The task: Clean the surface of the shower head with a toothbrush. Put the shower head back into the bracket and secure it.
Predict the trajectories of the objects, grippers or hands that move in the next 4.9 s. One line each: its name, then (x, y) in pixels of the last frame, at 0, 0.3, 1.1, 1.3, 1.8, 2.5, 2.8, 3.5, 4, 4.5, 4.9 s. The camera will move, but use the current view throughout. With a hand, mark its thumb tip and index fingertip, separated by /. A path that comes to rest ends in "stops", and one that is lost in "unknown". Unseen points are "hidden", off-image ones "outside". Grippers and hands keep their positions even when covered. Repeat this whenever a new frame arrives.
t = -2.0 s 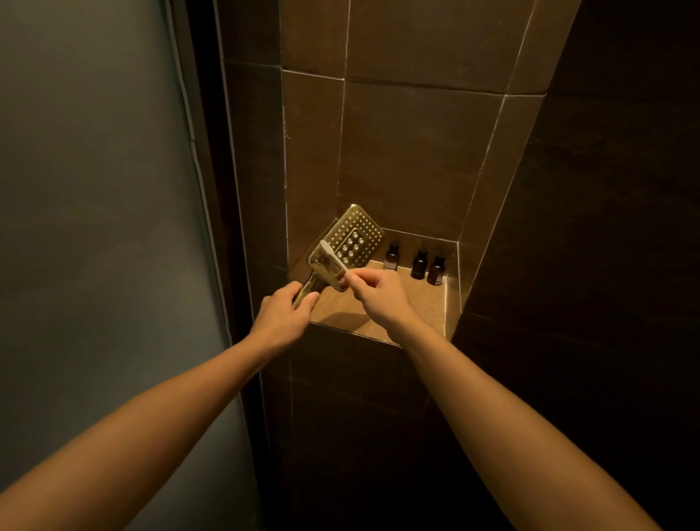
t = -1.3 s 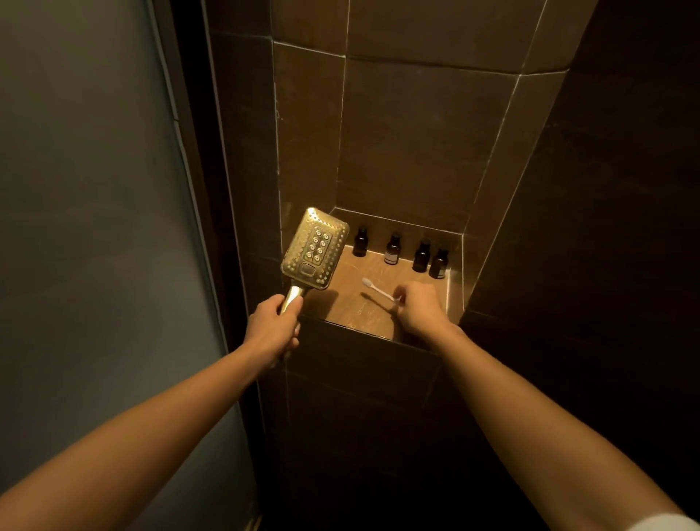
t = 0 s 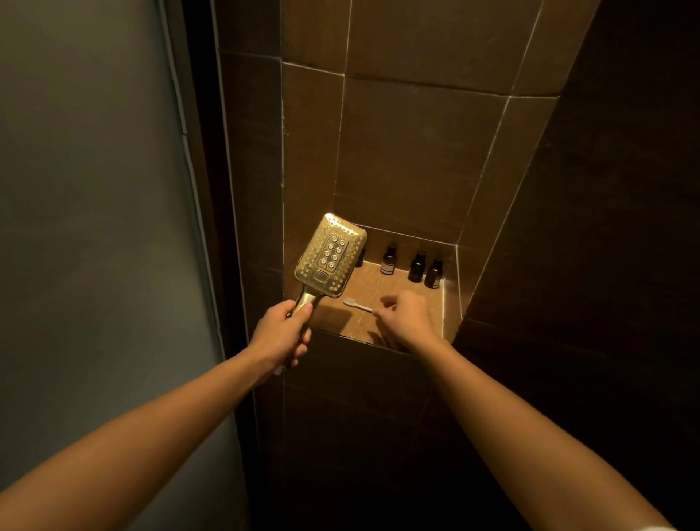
rectangular metal shower head: (325, 268) (333, 278) (496, 464) outside hidden hidden hidden hidden hidden hidden hidden
white toothbrush: (374, 311) (392, 327) (392, 327) (392, 327) hidden hidden hidden hidden hidden hidden hidden
left hand: (311, 302)/(313, 317) (316, 310)/(327, 325) outside outside unknown
right hand: (375, 308)/(381, 295) (329, 313)/(325, 307) (466, 507)/(479, 473) outside unknown

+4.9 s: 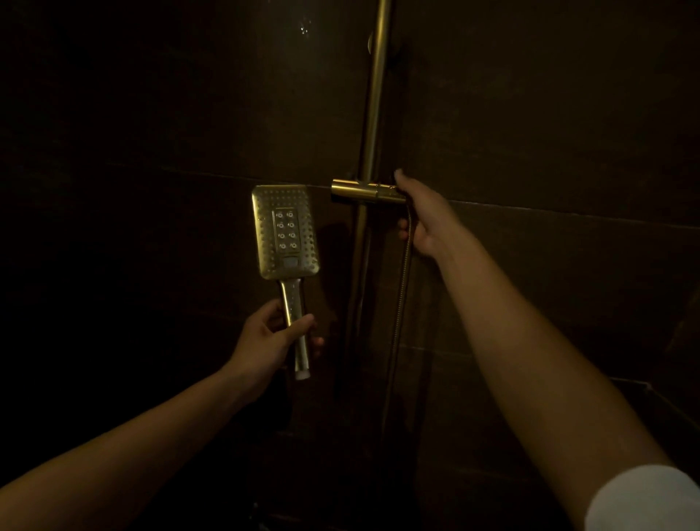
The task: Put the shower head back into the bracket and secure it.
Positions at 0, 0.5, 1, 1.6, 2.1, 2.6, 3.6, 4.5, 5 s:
rectangular metal shower head: (289, 252) (297, 256) (288, 322) (188, 476) (131, 505) (139, 507) (144, 486) outside outside
flexible metal shower hose: (398, 317) (411, 293) (378, 439) outside outside (287, 482) (275, 493) outside outside
left hand: (310, 316)/(307, 306) (316, 319)/(314, 310) (309, 383)/(305, 373) outside outside (198, 516)/(186, 521) (199, 498)/(185, 504) outside outside
right hand: (394, 173)/(388, 189) (437, 148)/(419, 161) (383, 324)/(367, 339) (260, 499)/(254, 521) (230, 477)/(231, 500) (237, 439)/(248, 424) (232, 446)/(253, 431) (192, 521)/outside (177, 530)/outside

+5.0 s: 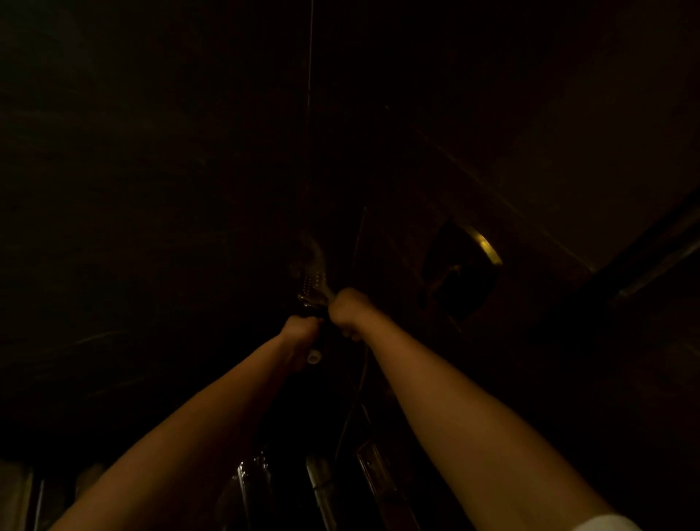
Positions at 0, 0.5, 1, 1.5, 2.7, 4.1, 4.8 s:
rectangular metal shower head: (313, 291) (319, 290) (351, 281) (391, 273) (386, 280) (600, 106) outside
flexible metal shower hose: (360, 389) (361, 385) (402, 384) (443, 338) (432, 354) (402, 529) (371, 524)
left hand: (320, 323)/(321, 327) (322, 323)/(327, 326) (357, 308)/(364, 309) (395, 297)/(394, 306) (380, 310)/(385, 313) (554, 292)/(579, 252) (623, 246)/(655, 214)
right hand: (335, 309)/(335, 314) (339, 310)/(337, 315) (381, 306)/(381, 310) (415, 288)/(417, 291) (412, 281)/(412, 289) (489, 388)/(491, 373) (496, 403)/(513, 389)

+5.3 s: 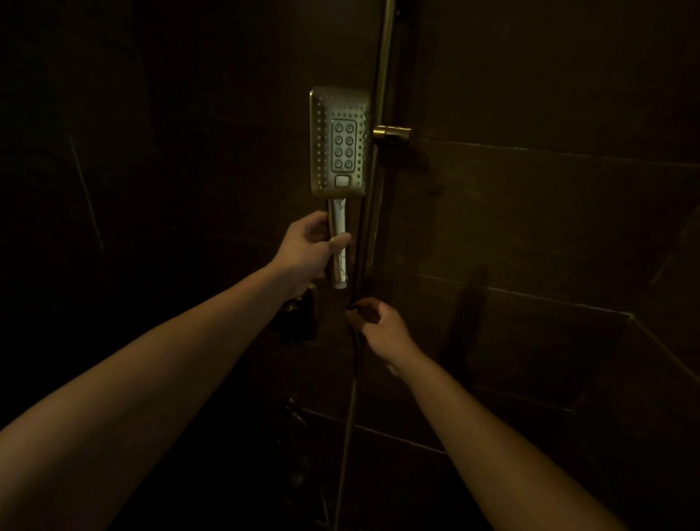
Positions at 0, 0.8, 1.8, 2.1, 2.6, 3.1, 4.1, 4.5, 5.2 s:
rectangular metal shower head: (340, 164) (350, 148) (342, 143) (357, 137) (317, 142) (308, 139) (349, 130) (334, 144) (327, 144)
flexible metal shower hose: (350, 422) (359, 402) (350, 402) (351, 399) (347, 400) (342, 398) (339, 395) (333, 394) (343, 401)
left hand: (348, 236)/(349, 223) (366, 223)/(366, 207) (362, 222)/(363, 208) (368, 216)/(371, 199) (372, 197)/(364, 218) (360, 187)/(357, 204) (377, 198)/(367, 210) (364, 208)/(355, 219) (365, 209)/(355, 220)
right hand: (348, 312)/(349, 302) (359, 286)/(350, 274) (349, 287)/(344, 276) (359, 282)/(349, 274) (355, 277)/(340, 284) (343, 295)/(336, 291) (337, 291)/(338, 272) (338, 292)/(334, 282) (335, 301)/(339, 287)

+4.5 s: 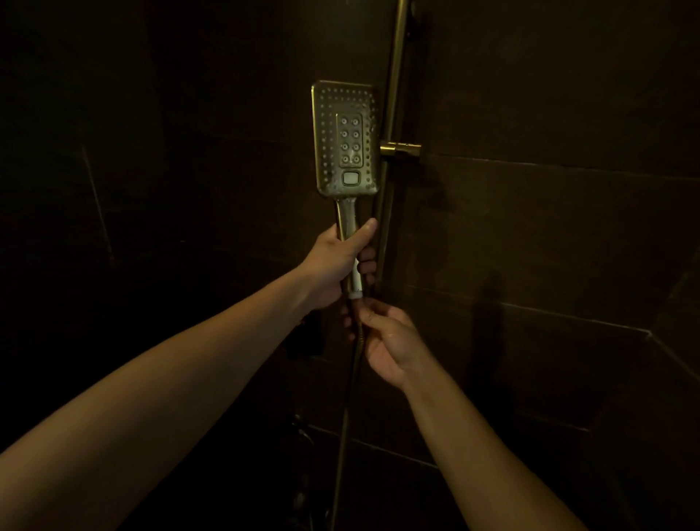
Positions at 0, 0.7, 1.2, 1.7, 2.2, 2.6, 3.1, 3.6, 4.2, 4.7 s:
rectangular metal shower head: (347, 162) (341, 162) (343, 171) (353, 173) (354, 174) (343, 166) (328, 169) (324, 175) (332, 174) (336, 178)
flexible metal shower hose: (346, 416) (356, 424) (353, 430) (356, 433) (352, 433) (354, 429) (347, 431) (352, 436) (351, 435) (354, 439)
left hand: (377, 225)/(368, 236) (379, 226)/(368, 237) (377, 234)/(366, 244) (383, 239)/(375, 248) (382, 241)/(373, 250) (376, 230)/(365, 243) (367, 226)/(354, 240) (362, 229)/(353, 243) (367, 230)/(361, 243) (371, 232)/(365, 245)
right hand: (350, 310)/(346, 300) (347, 319)/(351, 304) (344, 326)/(345, 308) (355, 324)/(343, 319) (346, 332)/(353, 317) (346, 319)/(342, 305) (344, 313)/(339, 304) (345, 317)/(337, 310) (351, 315)/(342, 314) (351, 316)/(342, 313)

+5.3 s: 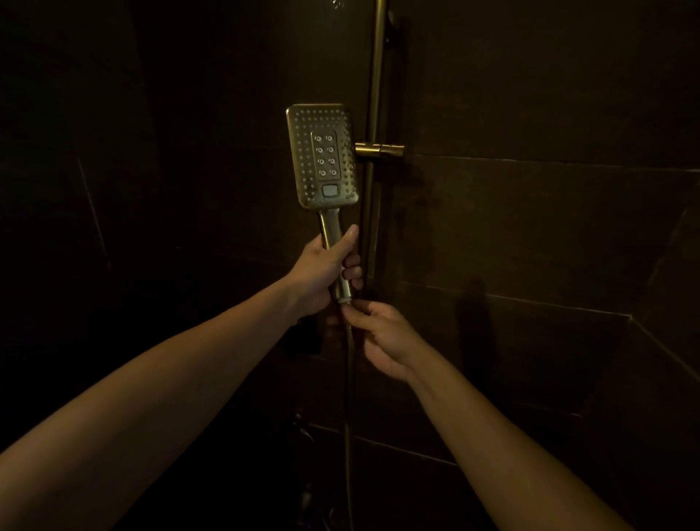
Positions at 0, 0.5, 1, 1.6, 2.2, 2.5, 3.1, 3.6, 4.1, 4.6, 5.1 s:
rectangular metal shower head: (326, 177) (322, 182) (319, 181) (313, 186) (313, 189) (314, 186) (314, 187) (318, 187) (315, 188) (304, 186) (305, 188)
flexible metal shower hose: (348, 422) (346, 417) (349, 418) (347, 422) (342, 420) (345, 420) (347, 418) (346, 419) (337, 422) (334, 424) (333, 428)
left hand: (361, 230)/(353, 243) (356, 234)/(348, 246) (355, 224)/(350, 244) (348, 230)/(342, 245) (346, 232)/(340, 246) (349, 229)/(341, 244) (349, 230)/(341, 245) (351, 230)/(345, 245) (344, 230)/(338, 246) (338, 229)/(332, 244) (339, 231)/(331, 246)
right hand: (340, 311)/(331, 303) (336, 317)/(336, 309) (337, 310)/(336, 305) (333, 313)/(328, 310) (332, 315)/(325, 311) (331, 317)/(341, 307) (333, 312)/(339, 302) (332, 313)/(338, 304) (327, 319)/(330, 314) (322, 314)/(318, 310) (320, 319)/(314, 317)

